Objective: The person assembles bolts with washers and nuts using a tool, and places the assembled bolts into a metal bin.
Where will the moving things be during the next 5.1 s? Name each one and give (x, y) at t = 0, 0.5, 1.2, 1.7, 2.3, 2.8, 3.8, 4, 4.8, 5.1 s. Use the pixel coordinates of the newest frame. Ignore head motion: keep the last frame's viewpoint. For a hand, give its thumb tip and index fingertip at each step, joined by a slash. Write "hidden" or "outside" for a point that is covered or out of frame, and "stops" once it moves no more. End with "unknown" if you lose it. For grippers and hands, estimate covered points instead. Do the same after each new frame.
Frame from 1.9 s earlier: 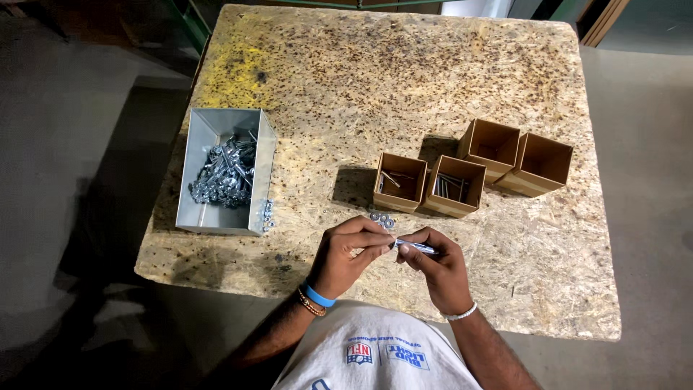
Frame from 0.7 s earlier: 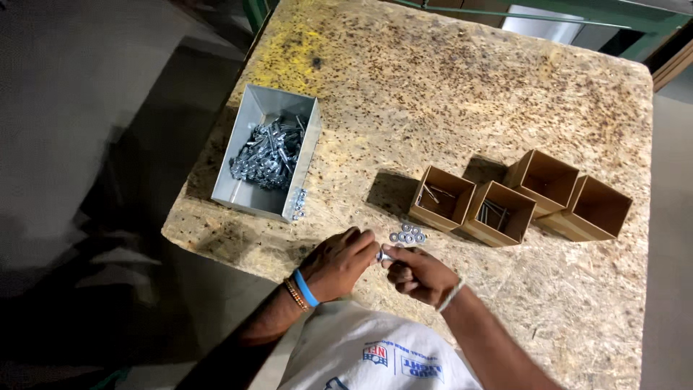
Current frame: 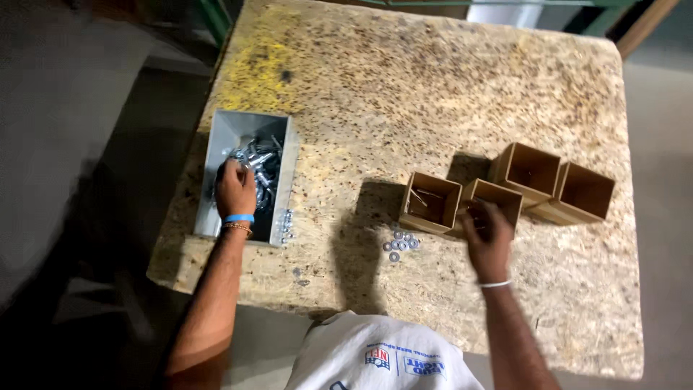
steel bolt: hidden hidden (509, 200) (526, 253) (490, 273) (432, 284) (454, 283) (454, 283) (417, 273) (421, 267)
metal sleeve: hidden hidden hidden hidden (437, 228) (392, 281) hidden hidden hidden hidden
flat steel washer: (394, 257) (394, 257) (394, 257) (394, 257) (394, 257) (394, 257) (394, 257) (393, 256) (414, 268) (416, 261)
left hand: (245, 169)/(244, 175) (415, 193)/(422, 186) (432, 212)/(429, 216) (430, 204)/(429, 208) (434, 230)/(440, 221) (401, 283)/(407, 276) (399, 261)/(389, 251) (394, 259)/(389, 253) (406, 273)/(411, 260) (320, 215)/(318, 215)
right hand: (457, 214)/(466, 201) (483, 212)/(483, 214) (506, 212)/(507, 203) (531, 259)/(526, 253) (498, 277)/(497, 276) (433, 283)/(437, 286) (455, 285)/(460, 291) (454, 282)/(455, 284) (408, 261)/(410, 266) (421, 264)/(422, 266)

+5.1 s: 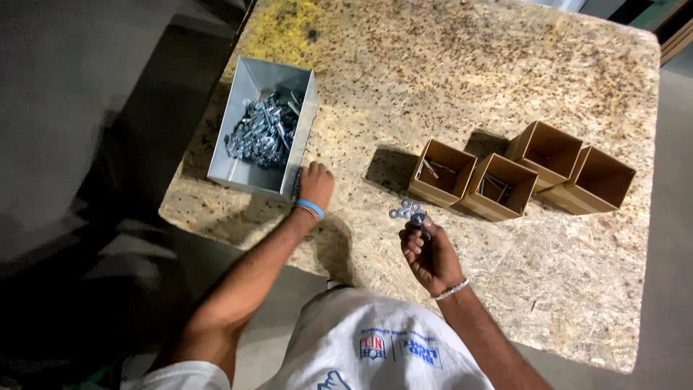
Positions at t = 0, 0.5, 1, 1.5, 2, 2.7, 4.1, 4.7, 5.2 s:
steel bolt: (422, 227) (420, 224) (424, 219) (422, 215) (418, 214) (394, 220) hidden hidden hidden
steel bolt: hidden hidden hidden hidden hidden hidden hidden (499, 182) (482, 230)
flat steel washer: (418, 220) (420, 222) (422, 217) (419, 216) (416, 214) (387, 215) hidden hidden hidden
left hand: (328, 175)/(326, 175) (339, 176)/(343, 169) (421, 219)/(422, 210) (416, 218)/(437, 191) (411, 214)/(423, 206) (382, 216)/(382, 217) (414, 165)/(421, 161) (440, 175)/(437, 184) (440, 215)/(444, 203)
right hand: (422, 224)/(423, 227) (425, 227)/(428, 230) (424, 224)/(426, 222) (424, 222)/(425, 221) (421, 219)/(423, 217) (395, 212)/(395, 221) (482, 194)/(482, 197) (505, 184)/(507, 184) (479, 230)/(480, 229)

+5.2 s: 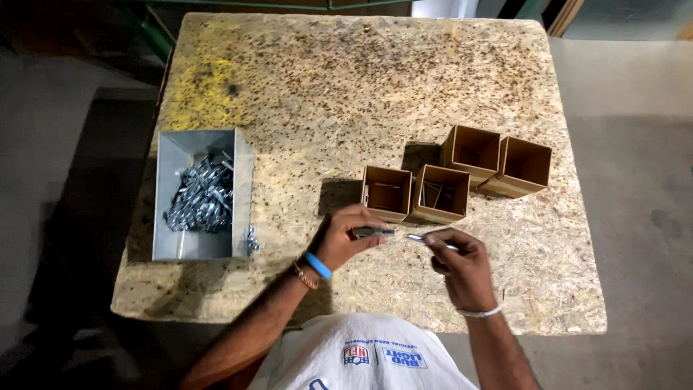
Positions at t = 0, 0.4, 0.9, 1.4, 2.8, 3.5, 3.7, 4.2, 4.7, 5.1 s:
steel bolt: (429, 242) (387, 267) (418, 266) (387, 261) (362, 259) (365, 253) (367, 253) (359, 255) (345, 261) (302, 235)
metal sleeve: (371, 232) (369, 266) hidden hidden hidden hidden hidden hidden hidden hidden
flat steel washer: hidden hidden (354, 242) (367, 245) (358, 258) (364, 252) (362, 253) (357, 254) (342, 261) hidden
left hand: (386, 238)/(388, 226) (381, 272)/(380, 264) (357, 247)/(350, 239) (368, 247)/(367, 239) (348, 263)/(353, 252) (356, 256)/(360, 249) (360, 253)/(356, 245) (354, 249)/(344, 258) (333, 265)/(341, 258) (276, 232)/(285, 244)
right hand: (426, 243)/(427, 241) (402, 244)/(378, 247) (417, 264)/(422, 267) (385, 258)/(393, 262) (369, 259)/(372, 260) (373, 254)/(374, 256) (372, 254)/(374, 255) (365, 256)/(367, 256) (348, 260)/(352, 262) (340, 246)/(330, 266)

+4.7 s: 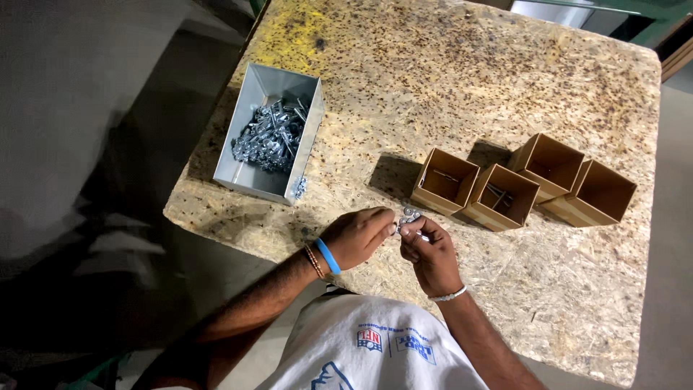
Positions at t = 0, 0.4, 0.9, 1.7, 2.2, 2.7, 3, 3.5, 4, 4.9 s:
steel bolt: (398, 229) (361, 194) hidden hidden hidden hidden hidden hidden hidden hidden
steel bolt: hidden hidden hidden hidden (502, 186) (541, 224) (508, 231) (458, 247) (426, 263) (417, 241)
metal sleeve: hidden hidden hidden hidden hidden hidden (456, 196) (423, 235) hidden hidden
left hand: (389, 228)/(397, 225) (338, 183)/(342, 198) (245, 148)/(233, 128) (435, 174)/(436, 170) (442, 188)/(440, 193) (442, 183)/(441, 188) (451, 202)/(454, 192) (431, 240)/(435, 232) (420, 226)/(417, 221) (408, 231)/(413, 226)
right hand: (401, 229)/(404, 232) (398, 213)/(379, 230) (485, 215)/(473, 213) (486, 195)/(487, 199) (488, 192)/(499, 202) (553, 241)/(543, 232) (518, 243)/(513, 233) (455, 248)/(457, 248) (432, 261)/(427, 257) (422, 240)/(421, 247)

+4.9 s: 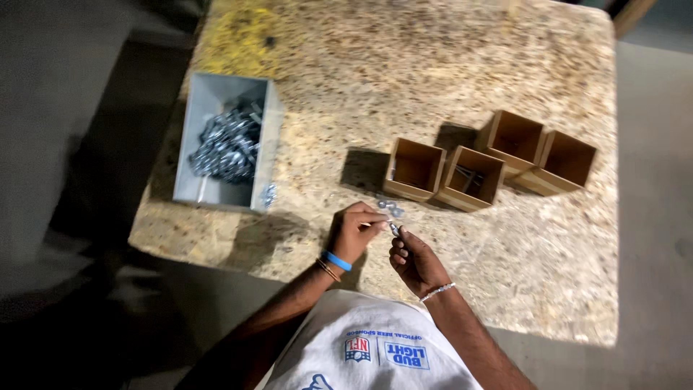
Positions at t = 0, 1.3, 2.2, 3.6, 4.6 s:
steel bolt: (395, 231) (382, 221) (403, 232) (391, 243) (207, 122)
left hand: (384, 223)/(388, 217) (286, 195)/(283, 197) (384, 227)/(387, 217) (382, 247)/(372, 245) (191, 133)/(192, 129)
right hand: (400, 229)/(399, 236) (387, 221)/(389, 231) (399, 231)/(400, 235) (393, 236)/(387, 242) (404, 200)/(395, 195)

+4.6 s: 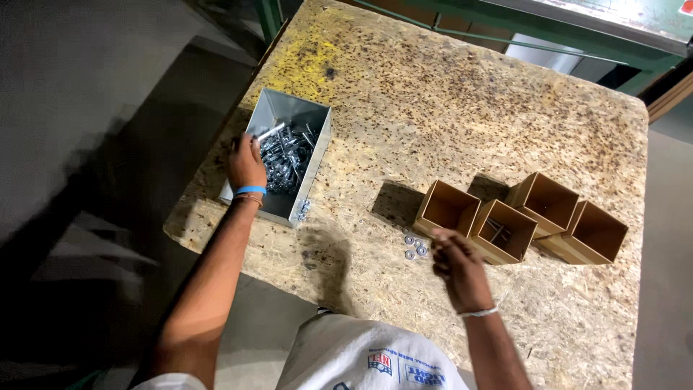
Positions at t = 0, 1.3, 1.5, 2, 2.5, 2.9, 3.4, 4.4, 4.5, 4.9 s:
steel bolt: hidden (524, 217) (515, 246) (510, 262) (530, 275) (499, 266) (457, 268) (450, 280) (442, 274) (420, 258)
metal sleeve: hidden hidden hidden hidden hidden (454, 218) (439, 257) hidden hidden hidden
left hand: (253, 140)/(253, 136) (407, 247)/(406, 246) (404, 246)/(404, 247) (433, 218)/(430, 219) (457, 213)/(443, 215) (456, 228)/(466, 221) (449, 268)/(454, 256) (421, 259)/(424, 255) (429, 256)/(434, 249) (389, 256)/(400, 241)
right hand: (441, 239)/(432, 233) (512, 227)/(520, 227) (522, 261)/(516, 260) (512, 271)/(497, 267) (532, 286)/(518, 283) (504, 276)/(498, 273) (466, 263)/(456, 261) (450, 276)/(452, 280) (442, 271)/(445, 276) (417, 250)/(421, 259)

